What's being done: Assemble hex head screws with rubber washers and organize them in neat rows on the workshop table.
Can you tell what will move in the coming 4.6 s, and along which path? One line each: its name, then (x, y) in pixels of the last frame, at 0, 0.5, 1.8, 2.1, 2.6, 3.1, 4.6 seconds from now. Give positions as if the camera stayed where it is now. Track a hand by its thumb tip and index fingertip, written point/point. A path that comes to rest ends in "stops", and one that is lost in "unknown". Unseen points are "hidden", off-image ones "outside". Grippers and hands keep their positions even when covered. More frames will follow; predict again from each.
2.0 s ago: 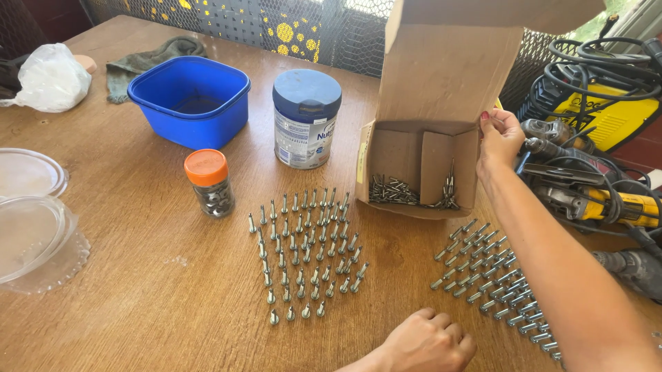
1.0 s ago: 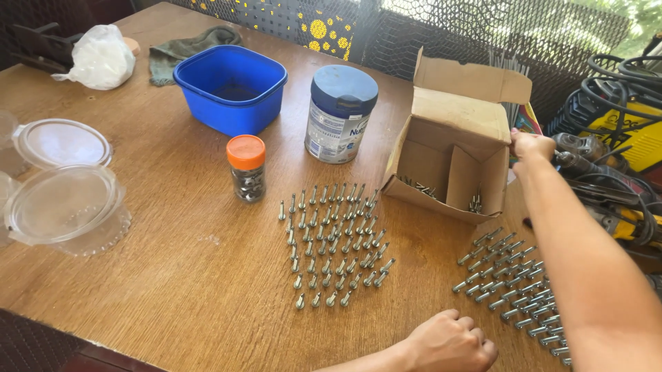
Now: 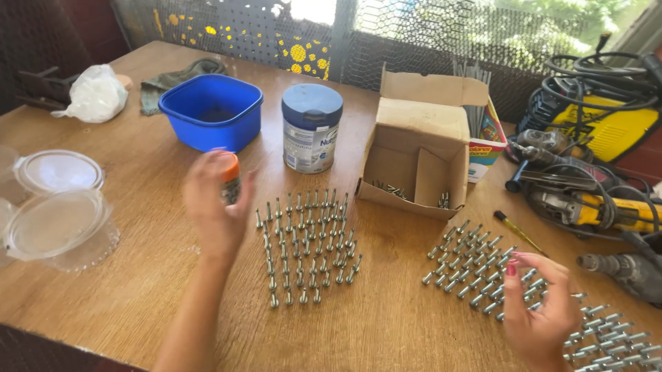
clear jar of washers: (230, 188) (228, 193) (396, 340) (396, 339) (401, 326) (406, 331) (410, 327)
orange jar lid: (224, 164) (222, 167) (431, 340) (433, 344) (451, 326) (452, 329) (459, 330)
left hand: (252, 171)/(232, 160) (243, 190)/(220, 179) (415, 368)/(409, 320) (414, 363)/(411, 318) (409, 354)/(405, 309) (409, 355)/(414, 303) (399, 328)/(416, 309)
right hand: (514, 267)/(520, 256) (492, 281)/(500, 267) (414, 371)/(422, 311) outside/(416, 315) (435, 349)/(446, 301) (441, 357)/(435, 305) (456, 357)/(444, 308)

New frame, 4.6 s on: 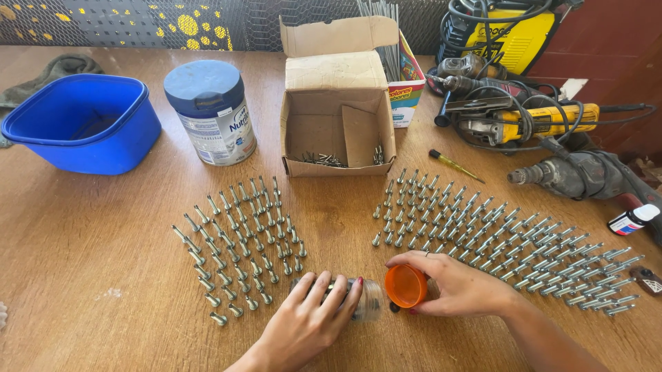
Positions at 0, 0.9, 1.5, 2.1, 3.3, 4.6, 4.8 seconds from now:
clear jar of washers: (357, 300) (348, 294) (325, 291) (344, 304) (194, 284) (32, 245) (36, 245)
orange jar lid: (405, 285) (404, 285) (483, 230) (397, 287) (145, 267) outside outside
left hand: (344, 306)/(357, 281) (349, 321)/(339, 271) (348, 315)/(321, 264) (368, 330)/(346, 278) (204, 297)/(142, 254) (44, 224)/outside (47, 220)/outside
right hand: (407, 312)/(387, 268) (406, 314)/(386, 268) (495, 255)/(462, 204) (392, 326)/(382, 254) (447, 259)/(447, 242) (477, 282)/(469, 270) (475, 284)/(469, 272)

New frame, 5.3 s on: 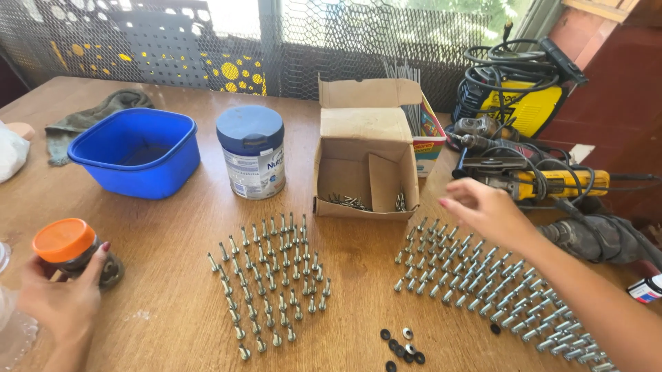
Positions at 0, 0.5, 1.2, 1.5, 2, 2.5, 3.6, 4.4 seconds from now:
brown cardboard box: (367, 174) (363, 173) (401, 46) (420, 70) (406, 101) (416, 103) stops
clear jar of washers: (91, 263) (74, 266) (70, 274) (71, 274) (58, 282) (65, 284) (83, 280) (38, 305)
orange jar lid: (64, 240) (52, 242) (48, 247) (43, 250) (30, 257) (25, 259) (44, 255) (9, 280)
blue plastic tub: (136, 152) (136, 152) (136, 152) (136, 152) (136, 152) (136, 152) (255, 159) (365, 201)
left hand: (103, 243)/(55, 250) (103, 256)/(13, 245) (96, 261)/(33, 247) (100, 262)/(41, 248) (89, 263)/(38, 248) (103, 269)/(68, 248) (111, 269)/(82, 245) (124, 263)/(110, 243)
right hand: (444, 202)/(444, 190) (416, 185)/(421, 192) (466, 72)/(456, 82) (458, 82)/(462, 90) (442, 73)/(459, 88) (153, 150)/(165, 135) (329, 210)/(324, 205) (405, 231)/(408, 218)

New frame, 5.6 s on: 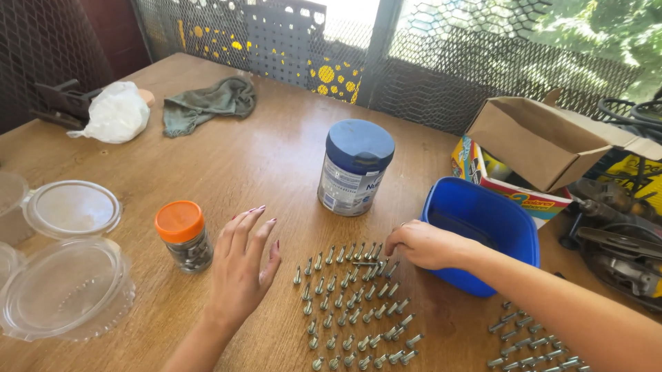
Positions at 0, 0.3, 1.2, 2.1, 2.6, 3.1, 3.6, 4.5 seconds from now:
silver hex head screw: (364, 263) (364, 263) (368, 264) (368, 263) (394, 262) (396, 262) (395, 258) (395, 239)
left hand: (275, 242)/(273, 220) (277, 245)/(274, 224) (278, 248)/(277, 230) (278, 250)/(278, 236) stops
right hand: (403, 243)/(388, 258) (408, 247)/(385, 263) (402, 253)/(383, 267) (408, 250)/(382, 263) (413, 254)/(400, 267) (415, 258)/(407, 264) (418, 250)/(409, 254) (400, 239)/(396, 237)

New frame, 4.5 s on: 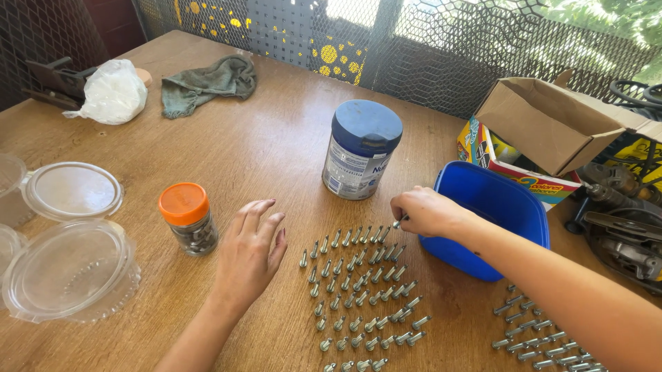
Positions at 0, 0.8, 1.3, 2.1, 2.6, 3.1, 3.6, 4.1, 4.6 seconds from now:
black rubber washer: hidden hidden outside outside outside (494, 365) (497, 368) hidden hidden
silver hex head screw: (398, 222) (391, 235) (392, 215) stops
silver hex head screw: (380, 364) (380, 364) (380, 364) (380, 364) (380, 364) (380, 364) (380, 364) (380, 364) (379, 331)
left hand: (279, 231)/(282, 218) (278, 230)/(280, 217) (257, 225)/(256, 211) (447, 329)/(456, 311) outside (485, 365)/(491, 360) (483, 369)/(494, 360) outside outside
right hand: (404, 223)/(399, 220) (396, 234)/(393, 226) (474, 250)/(483, 239) outside outside (493, 371)/(495, 369) (499, 338)/(494, 325) (413, 342)/(411, 330) (370, 332)/(372, 322)

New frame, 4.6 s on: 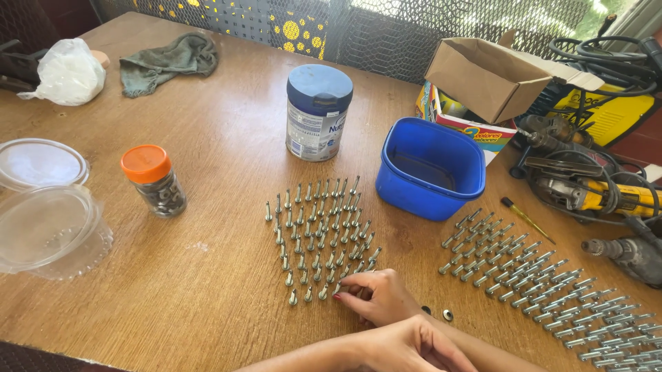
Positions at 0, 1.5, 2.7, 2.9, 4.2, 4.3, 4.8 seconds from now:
silver hex head screw: (337, 290) (472, 277) (464, 282) stops
left hand: outside (418, 278)/(424, 268) (420, 288)/(425, 271) (421, 289)/(426, 272) stops
right hand: (338, 298)/(340, 289) (461, 292)/(463, 277) (445, 298)/(442, 280) (449, 294)/(438, 286) (449, 297)/(444, 284) (451, 296)/(444, 288) (450, 300)/(444, 277)

